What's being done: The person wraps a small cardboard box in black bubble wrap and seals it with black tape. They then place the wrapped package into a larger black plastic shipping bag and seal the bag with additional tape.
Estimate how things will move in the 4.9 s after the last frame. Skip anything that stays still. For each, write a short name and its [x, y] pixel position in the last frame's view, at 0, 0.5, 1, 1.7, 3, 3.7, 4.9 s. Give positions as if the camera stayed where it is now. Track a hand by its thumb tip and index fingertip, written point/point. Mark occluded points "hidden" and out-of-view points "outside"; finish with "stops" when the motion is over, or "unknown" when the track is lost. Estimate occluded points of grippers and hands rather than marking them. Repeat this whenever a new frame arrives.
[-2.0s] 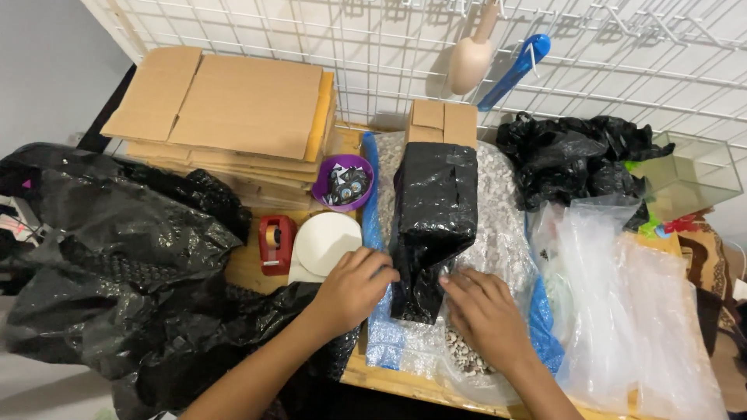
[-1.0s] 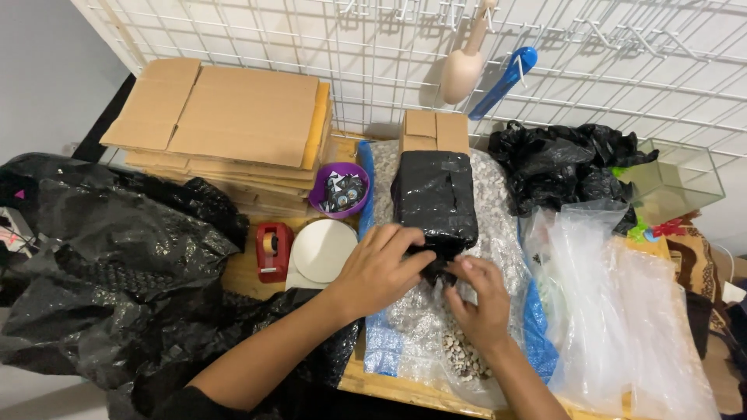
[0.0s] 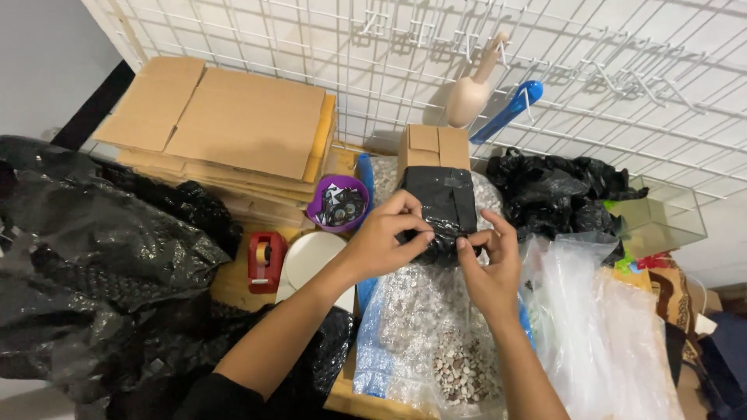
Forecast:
left hand: [429, 237]/[428, 237] [430, 231]/[422, 235] [448, 244]/[444, 235] [446, 236]/[446, 239] [449, 238]/[449, 233] [449, 233]/[452, 238] [441, 233]/[438, 215]
right hand: [462, 241]/[487, 213] [466, 237]/[480, 210] [460, 233]/[474, 213] [463, 237]/[458, 234] [453, 239]/[459, 225] [455, 240]/[458, 237] [451, 221]/[470, 217]

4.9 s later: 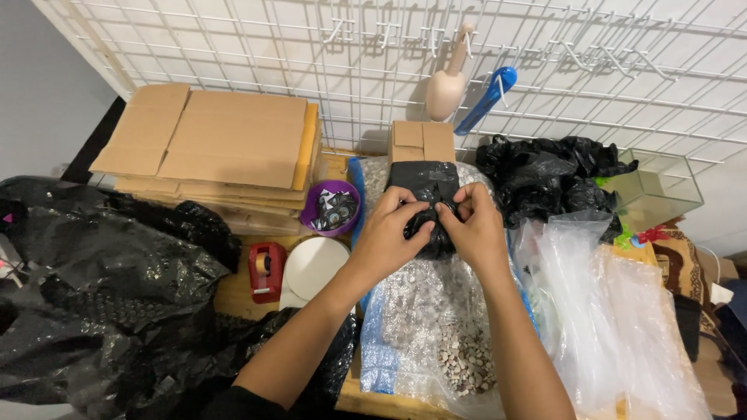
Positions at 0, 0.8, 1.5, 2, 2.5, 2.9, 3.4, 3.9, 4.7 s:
small piece of clear tape: hidden hidden hidden hidden [259, 291] [261, 295] [266, 296] [316, 296] [429, 260]
left hand: [429, 224]/[425, 207] [408, 221]/[402, 221] [258, 282]/[245, 263] [264, 280]/[265, 280] [257, 287]/[266, 296] [262, 295]/[270, 295] [266, 301]/[273, 300] [314, 299]/[321, 293] [428, 269]/[434, 256]
right hand: [440, 212]/[458, 206] [428, 229]/[441, 199] [279, 299]/[279, 284] [274, 297]/[274, 286] [274, 296]/[274, 287] [276, 296]/[276, 287] [277, 296]/[274, 286] [320, 295]/[309, 290] [436, 256]/[436, 257]

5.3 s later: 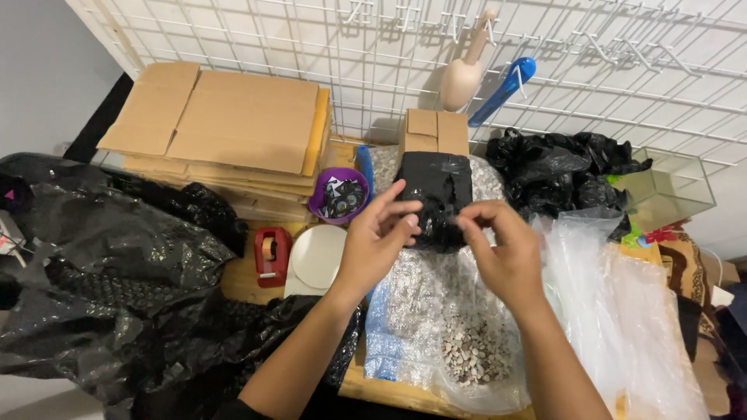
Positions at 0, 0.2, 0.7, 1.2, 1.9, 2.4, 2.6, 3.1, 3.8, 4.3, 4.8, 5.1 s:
small piece of clear tape: [455, 219] [439, 221] [427, 213] [425, 214] [429, 214] [419, 206] [419, 206] [417, 207] hidden hidden hidden hidden
left hand: [416, 223]/[405, 185] [424, 227]/[415, 208] [419, 218]/[422, 212] [421, 219]/[423, 212] [424, 221]/[421, 210] [421, 226]/[411, 204] [419, 223]/[410, 202] [418, 225]/[410, 202] [396, 206]/[388, 172] [409, 220]/[394, 177] [414, 223]/[396, 177] [411, 230]/[392, 181]
right hand: [458, 221]/[461, 219] [452, 220]/[452, 213] [438, 215]/[433, 210] [432, 217]/[430, 206] [437, 217]/[434, 209] [429, 210]/[438, 203] [426, 208]/[441, 200] [424, 203]/[442, 195] [492, 196]/[488, 168] [468, 217]/[473, 175] [466, 217]/[473, 174] [484, 222]/[478, 178]

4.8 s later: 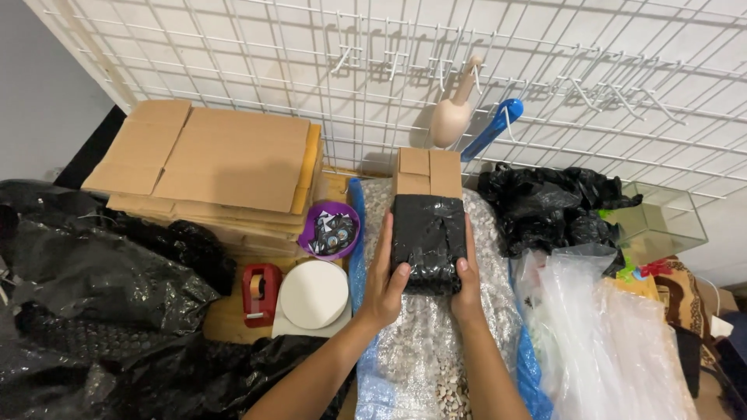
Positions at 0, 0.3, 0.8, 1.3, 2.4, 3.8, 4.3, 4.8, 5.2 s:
small cardboard box partly wrapped in black plastic: [428, 222] [428, 226] [410, 223] stops
long black bubble wrap sheet: [268, 362] [268, 362] [268, 362] [268, 362] [266, 354] hidden hidden [499, 288] [498, 291]
crumpled black bubble wrap pile: [105, 309] [105, 309] [105, 309] [105, 309] [83, 347] [135, 317] [127, 327] [118, 346] [118, 346]
left hand: [406, 263]/[388, 214] [404, 270]/[384, 219] [395, 275]/[370, 223] [302, 307]/[298, 283] [173, 335]/[166, 323] [121, 299]/[86, 272] [201, 297]/[204, 269] [334, 327]/[339, 266] [387, 373]/[392, 311]
right hand: [459, 256]/[466, 211] [477, 261]/[471, 215] [486, 261]/[487, 220] [365, 266]/[359, 259] [377, 360]/[376, 349] unknown

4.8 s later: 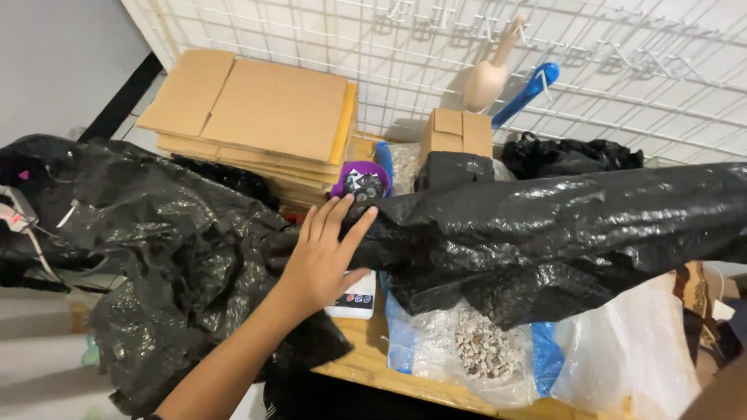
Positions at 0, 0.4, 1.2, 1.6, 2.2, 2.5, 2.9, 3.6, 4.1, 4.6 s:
small cardboard box partly wrapped in black plastic: [455, 157] [455, 157] [455, 157] [455, 157] [455, 157] [455, 157] [450, 158] [434, 131] [577, 213] [490, 245]
long black bubble wrap sheet: [525, 239] [523, 243] [559, 217] [527, 339] [501, 225] [497, 276] [549, 266] [485, 296] [443, 281] [563, 240]
left hand: [364, 272]/[375, 212] [410, 319]/[421, 258] [429, 247]/[465, 214] [367, 294]/[346, 298] [365, 178]/[378, 171] [399, 210]/[405, 210] [420, 288]/[423, 289] [418, 285]/[422, 274] [403, 228]/[396, 222] [422, 233]/[430, 224]
right hand: [701, 266]/[698, 277] [497, 323]/[532, 273] [723, 274]/[739, 267] outside [482, 270]/[478, 241] [479, 168]/[494, 150] [407, 167]/[463, 119] [397, 161]/[457, 38] [556, 230]/[657, 56] [469, 258]/[505, 188]

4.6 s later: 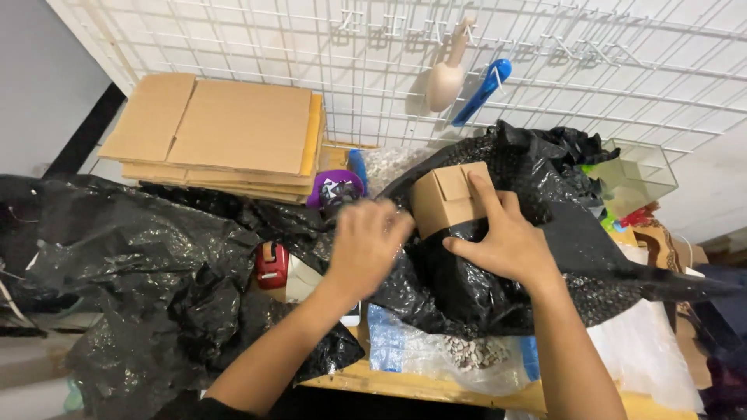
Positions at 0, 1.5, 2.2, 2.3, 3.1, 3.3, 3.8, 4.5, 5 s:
small cardboard box partly wrapped in black plastic: [461, 233] [439, 247] [435, 245] [421, 246] [420, 251] [424, 252] [419, 264] [362, 276] [362, 276]
long black bubble wrap sheet: [531, 222] [509, 220] [515, 227] [507, 227] [511, 240] [512, 240] [493, 256] [388, 263] [384, 264]
left hand: [400, 230]/[406, 221] [366, 223]/[361, 198] [370, 217]/[380, 208] [378, 242]/[379, 231] [386, 290]/[388, 233] [384, 300]/[387, 229] [335, 247]/[328, 237] [275, 273]/[271, 272] [293, 319]/[274, 344]
right hand: [446, 249]/[474, 178] [417, 256]/[455, 199] [413, 251]/[451, 189] [402, 253]/[435, 191] [403, 253]/[444, 194] [404, 254]/[447, 199] [388, 260]/[398, 194] [341, 145]/[332, 135] [331, 124]/[338, 108]

